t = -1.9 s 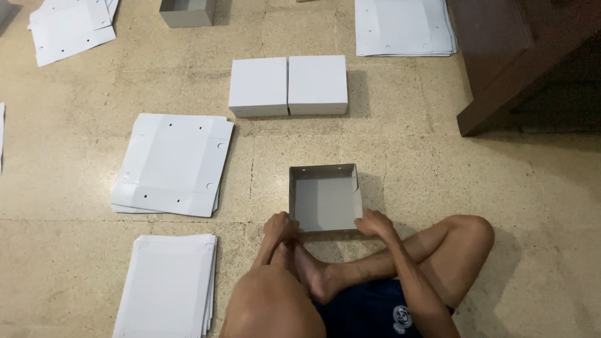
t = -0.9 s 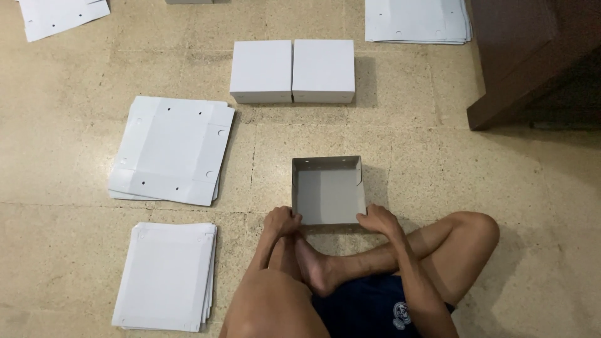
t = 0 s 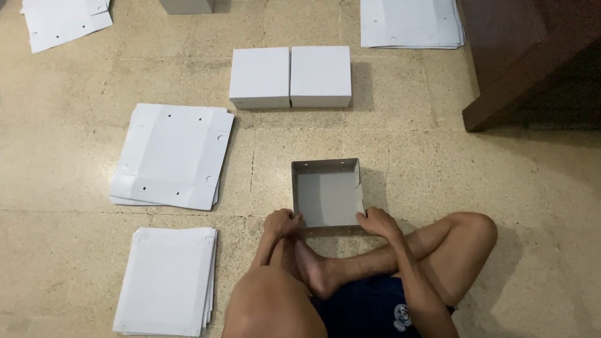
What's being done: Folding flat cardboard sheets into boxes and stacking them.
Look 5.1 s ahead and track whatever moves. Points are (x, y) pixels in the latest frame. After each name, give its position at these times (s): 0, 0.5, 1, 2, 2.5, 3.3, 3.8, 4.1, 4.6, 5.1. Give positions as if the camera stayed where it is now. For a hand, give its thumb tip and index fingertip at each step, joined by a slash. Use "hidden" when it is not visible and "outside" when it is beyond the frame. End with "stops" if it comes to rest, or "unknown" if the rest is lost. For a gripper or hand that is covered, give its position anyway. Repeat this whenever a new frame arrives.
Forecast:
left hand: (300, 218)/(291, 226) (297, 219)/(295, 226) (307, 192)/(294, 190) (293, 163)/(295, 167) stops
right hand: (358, 216)/(367, 222) (363, 218)/(371, 221) (353, 189)/(369, 184) (357, 164)/(358, 164) (359, 162)/(359, 162) (358, 163)/(358, 163) (358, 162)/(358, 163) (357, 163)/(357, 163) (357, 163)/(358, 161) (354, 164)/(361, 155)

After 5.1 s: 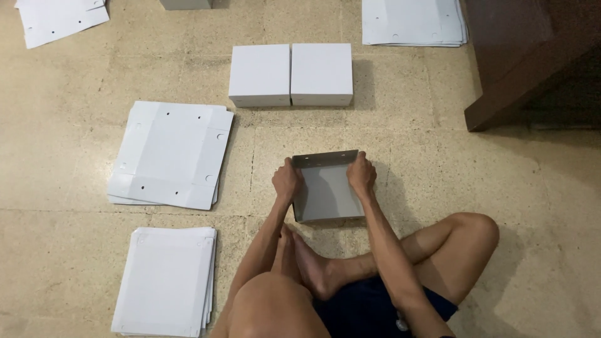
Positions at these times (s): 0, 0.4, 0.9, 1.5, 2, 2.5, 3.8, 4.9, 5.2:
open gray cardboard box: (328, 186) (328, 187) (329, 195) (329, 189) (328, 175) (329, 172) (335, 172) (330, 167) (303, 169)
left hand: (295, 167)/(291, 168) (304, 204)/(293, 202) (297, 223)/(292, 225) (300, 204)/(293, 217) (298, 211)/(297, 192) (300, 204)/(298, 186) (322, 200)/(304, 176) (302, 198)/(288, 184) (297, 188)/(266, 183)
right hand: (354, 166)/(361, 157) (359, 195)/(371, 186) (364, 217)/(372, 224) (360, 201)/(369, 207) (350, 201)/(359, 182) (355, 198)/(364, 182) (354, 204)/(370, 182) (355, 203)/(364, 187) (322, 232)/(318, 220)

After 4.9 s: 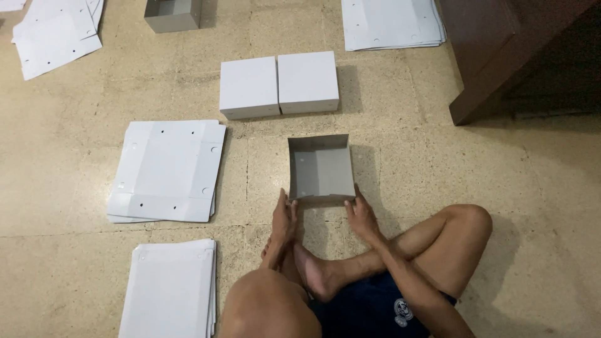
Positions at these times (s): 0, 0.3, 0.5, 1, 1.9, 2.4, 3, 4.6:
open gray cardboard box: (321, 170) (296, 174) (301, 174) (326, 178) (319, 171) stops
left hand: (296, 202)/(282, 189) (290, 193)/(261, 190) (290, 203)/(270, 187) (314, 216)/(296, 190) (294, 198)/(264, 188) (296, 199)/(288, 182) (304, 207)/(295, 187) (317, 206)/(310, 186)
right hand: (347, 202)/(355, 187) (318, 234)/(313, 223) (330, 215)/(345, 194) (345, 206)/(361, 182) (340, 209)/(346, 205) (341, 207)/(359, 181) (349, 197)/(355, 188) (349, 201)/(344, 185)

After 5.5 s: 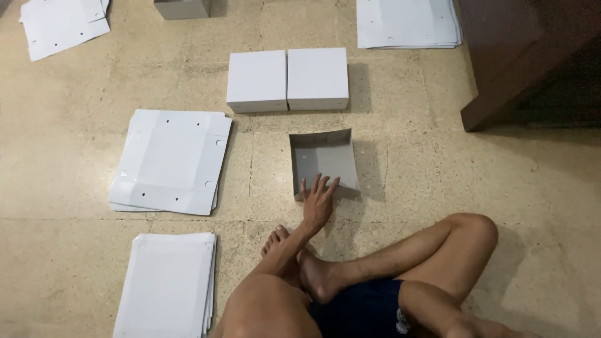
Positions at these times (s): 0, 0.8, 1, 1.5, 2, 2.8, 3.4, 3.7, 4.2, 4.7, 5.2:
open gray cardboard box: (324, 164) (284, 182) stops
left hand: (327, 193)/(338, 177) (170, 282)/(155, 273) (152, 304)/(138, 296) (154, 324)/(133, 323) (169, 313)/(147, 311) (176, 309)/(154, 307) stops

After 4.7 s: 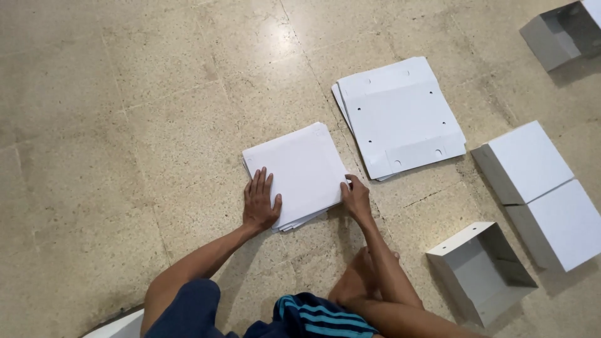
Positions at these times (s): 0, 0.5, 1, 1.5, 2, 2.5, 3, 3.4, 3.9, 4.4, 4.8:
flat white cardboard sheet: (296, 174) (296, 174) (297, 173) (296, 173) (296, 173) (296, 173) (295, 173) (296, 173) (300, 174) (333, 179) (383, 207)
flat white cardboard sheet: hidden hidden hidden hidden hidden hidden hidden hidden hidden (263, 161) (299, 169)
right hand: (343, 183)/(346, 177) (338, 186)/(346, 179) (339, 185)/(346, 181) (336, 185)/(345, 176) (336, 183)/(345, 176) (334, 180)/(341, 171) (333, 175)/(343, 176) (326, 173)/(332, 172) (324, 175)/(319, 175) (363, 181)/(356, 176) (413, 216)/(400, 209)

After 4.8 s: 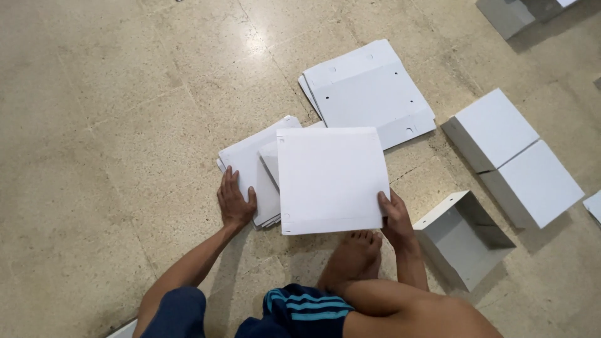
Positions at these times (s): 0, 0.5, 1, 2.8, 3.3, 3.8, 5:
open gray cardboard box: (463, 240) (463, 240) (463, 240) (463, 240) (463, 240) (454, 233) (391, 130)
flat white cardboard sheet: (332, 180) (427, 223) (482, 276) (464, 281) (477, 308) (497, 333) (488, 315)
flat white cardboard sheet: (271, 161) (312, 170) (312, 170) (276, 169) (279, 168) stops
left hand: (251, 189)/(238, 172) (252, 188)/(239, 170) (253, 185)/(240, 171) (341, 184)/(333, 184) (368, 187)/(363, 183) (435, 225)/(423, 222) (371, 120)/(366, 124)
right hand: (381, 191)/(369, 186) (470, 269)/(461, 253) (507, 337)/(500, 319) outside outside outside outside

